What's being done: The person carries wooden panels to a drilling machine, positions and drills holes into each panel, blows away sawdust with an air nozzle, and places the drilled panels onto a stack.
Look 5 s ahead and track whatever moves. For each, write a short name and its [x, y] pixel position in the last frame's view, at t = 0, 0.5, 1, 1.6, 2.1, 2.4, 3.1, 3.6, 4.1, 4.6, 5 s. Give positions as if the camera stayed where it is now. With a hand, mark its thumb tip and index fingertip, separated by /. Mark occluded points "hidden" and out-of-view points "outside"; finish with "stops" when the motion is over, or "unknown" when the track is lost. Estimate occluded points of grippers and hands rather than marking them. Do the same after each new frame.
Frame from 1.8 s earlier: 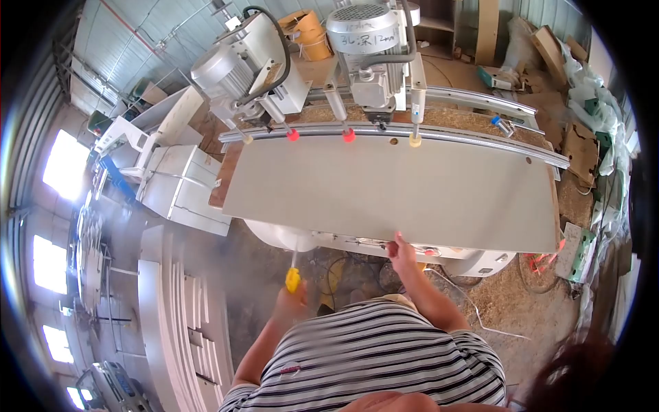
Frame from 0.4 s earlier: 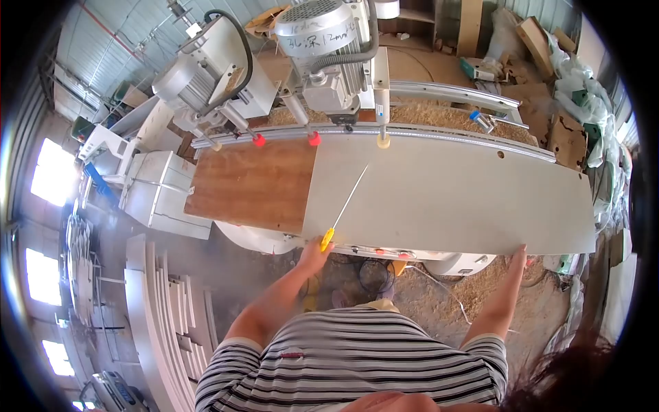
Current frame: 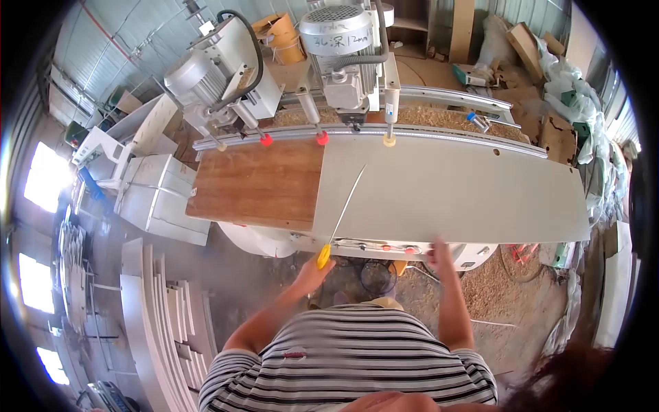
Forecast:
beige wooden panel: [472, 193] [465, 197] [467, 196] [477, 202] [477, 202] [477, 202] [477, 202] [482, 204] [463, 221] [380, 239] [370, 238]
yellow air blow gun with long nozzle: [324, 254] [287, 280] [288, 277] [293, 294] [310, 288] [349, 282] [453, 285] [462, 271] hidden hidden hidden
left hand: [334, 263]/[328, 262] [293, 287]/[289, 286] [296, 286]/[292, 289] [305, 302]/[300, 306] [314, 301]/[310, 297] [349, 296]/[345, 293] [339, 246]/[340, 249] [326, 233]/[329, 237] [324, 277]/[327, 274] [298, 294]/[293, 289] [309, 287]/[307, 282]
right hand: [443, 235]/[432, 244] [409, 231]/[401, 242] [408, 231]/[400, 242] [404, 254]/[401, 265] [398, 264]/[397, 272] [392, 272]/[389, 278] [466, 281]/[456, 287] [472, 265]/[467, 272] [493, 253]/[489, 251] [384, 272]/[381, 279] [456, 170]/[459, 169]

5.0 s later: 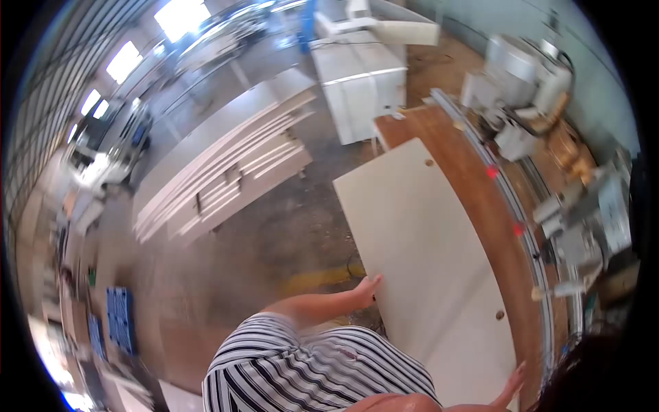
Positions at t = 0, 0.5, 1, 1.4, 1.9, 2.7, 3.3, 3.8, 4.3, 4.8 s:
beige wooden panel: [443, 314] [364, 271] [180, 209] [161, 181] [171, 137] [131, 235] stops
beige wooden panel: [182, 400] [182, 400] [182, 400] [182, 400] [182, 400] [182, 400] [182, 400] [182, 400] outside outside
left hand: [382, 287]/[384, 282] [311, 252]/[310, 261] [201, 220]/[209, 221] [184, 208]/[189, 206] [175, 169]/[179, 170] [228, 277]/[234, 277] [264, 333]/[266, 330] [291, 385]/[294, 382] outside [284, 403]/[291, 403]
right hand: [523, 362]/[523, 363] [507, 291]/[513, 298] [352, 161]/[376, 173] [271, 112]/[291, 116] [227, 86]/[240, 84] [185, 200]/[182, 197] [200, 301]/[202, 298] [247, 369]/[244, 371] [263, 365]/[252, 372] [244, 384]/[245, 377]

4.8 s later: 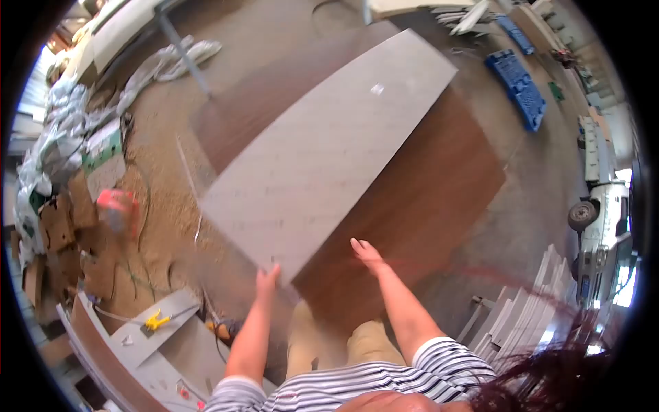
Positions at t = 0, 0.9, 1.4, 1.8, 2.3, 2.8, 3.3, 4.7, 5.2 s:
beige wooden panel: [329, 149] [411, 263] [401, 293] [390, 270] [359, 405] outside outside [126, 391] outside
yellow air blow gun with long nozzle: [155, 321] [155, 321] [155, 321] [155, 321] [155, 321] [155, 321] hidden hidden outside
left hand: [279, 267]/[272, 264] [315, 391]/[323, 384] [324, 393]/[321, 389] [342, 405]/[328, 400] outside outside outside outside outside
right hand: [352, 246]/[359, 242] [410, 339]/[405, 336] [381, 336]/[383, 336] [388, 278]/[387, 278] [371, 297]/[356, 300] [268, 376]/[261, 376] [215, 409]/[219, 407] [155, 335]/[160, 335] outside

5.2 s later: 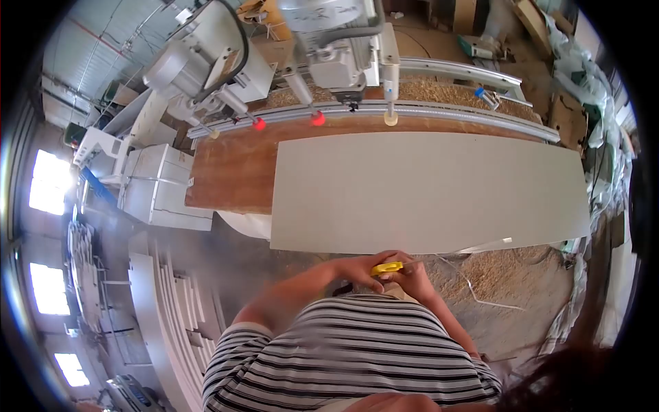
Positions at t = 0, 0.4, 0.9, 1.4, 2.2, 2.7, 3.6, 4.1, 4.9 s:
beige wooden panel: [448, 192] [437, 192] [449, 188] [470, 179] [467, 183] [472, 177] [475, 176] [476, 174] [410, 182]
yellow air blow gun with long nozzle: [387, 268] [258, 268] [288, 232] [319, 214] [318, 228] [292, 256] [286, 277] [310, 227] hidden
left hand: [386, 286]/[402, 260] [267, 274]/[262, 269] [287, 238]/[282, 236] [312, 224]/[307, 217] [315, 240]/[310, 230] [291, 266]/[288, 263] [296, 280]/[298, 282] [320, 220]/[321, 223] [243, 228]/[245, 233]
right hand: [383, 278]/[386, 268] [432, 255]/[424, 266] [456, 233]/[448, 243] [485, 223]/[474, 228] [443, 218]/[431, 226] [441, 218]/[432, 227] [477, 221]/[463, 229] [517, 221]/[509, 224] [432, 236]/[431, 231]

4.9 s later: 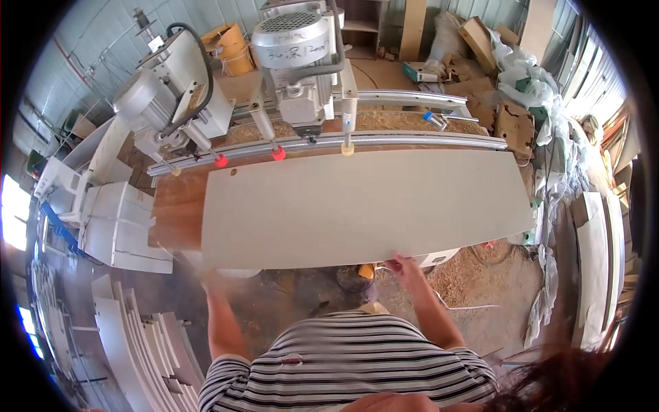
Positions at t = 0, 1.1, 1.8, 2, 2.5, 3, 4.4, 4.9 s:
beige wooden panel: [371, 206] [306, 202] [315, 201] [315, 201] [330, 203] [328, 204] [207, 208] [203, 210]
yellow air blow gun with long nozzle: hidden [247, 309] [256, 316] [252, 311] [277, 262] [287, 257] [253, 315] [248, 320]
left hand: [211, 267]/[213, 271] [255, 315]/[253, 314] [266, 319]/[261, 321] [266, 311]/[267, 316] [286, 255]/[287, 259] [295, 249]/[294, 252] [261, 318]/[258, 317] [258, 322]/[254, 322]
right hand: [398, 252]/[396, 249] [317, 242]/[310, 251] [336, 254]/[333, 264] [383, 251]/[379, 258] [479, 230]/[496, 220] [474, 238]/[489, 213] [322, 255]/[334, 231] [329, 261]/[337, 239]

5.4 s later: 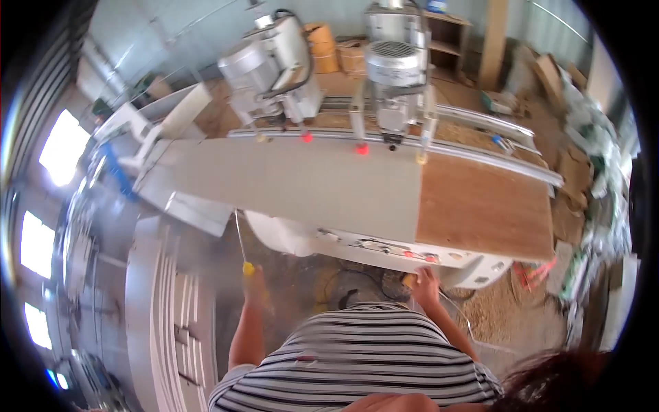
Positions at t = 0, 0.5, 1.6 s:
yellow air blow gun with long nozzle: [248, 269] [270, 274] [467, 294]
left hand: [260, 268]/[260, 276] [281, 278]/[277, 288] [397, 272]/[395, 277]
right hand: [414, 280]/[417, 271] [420, 280]/[421, 273] [478, 289]/[473, 293]

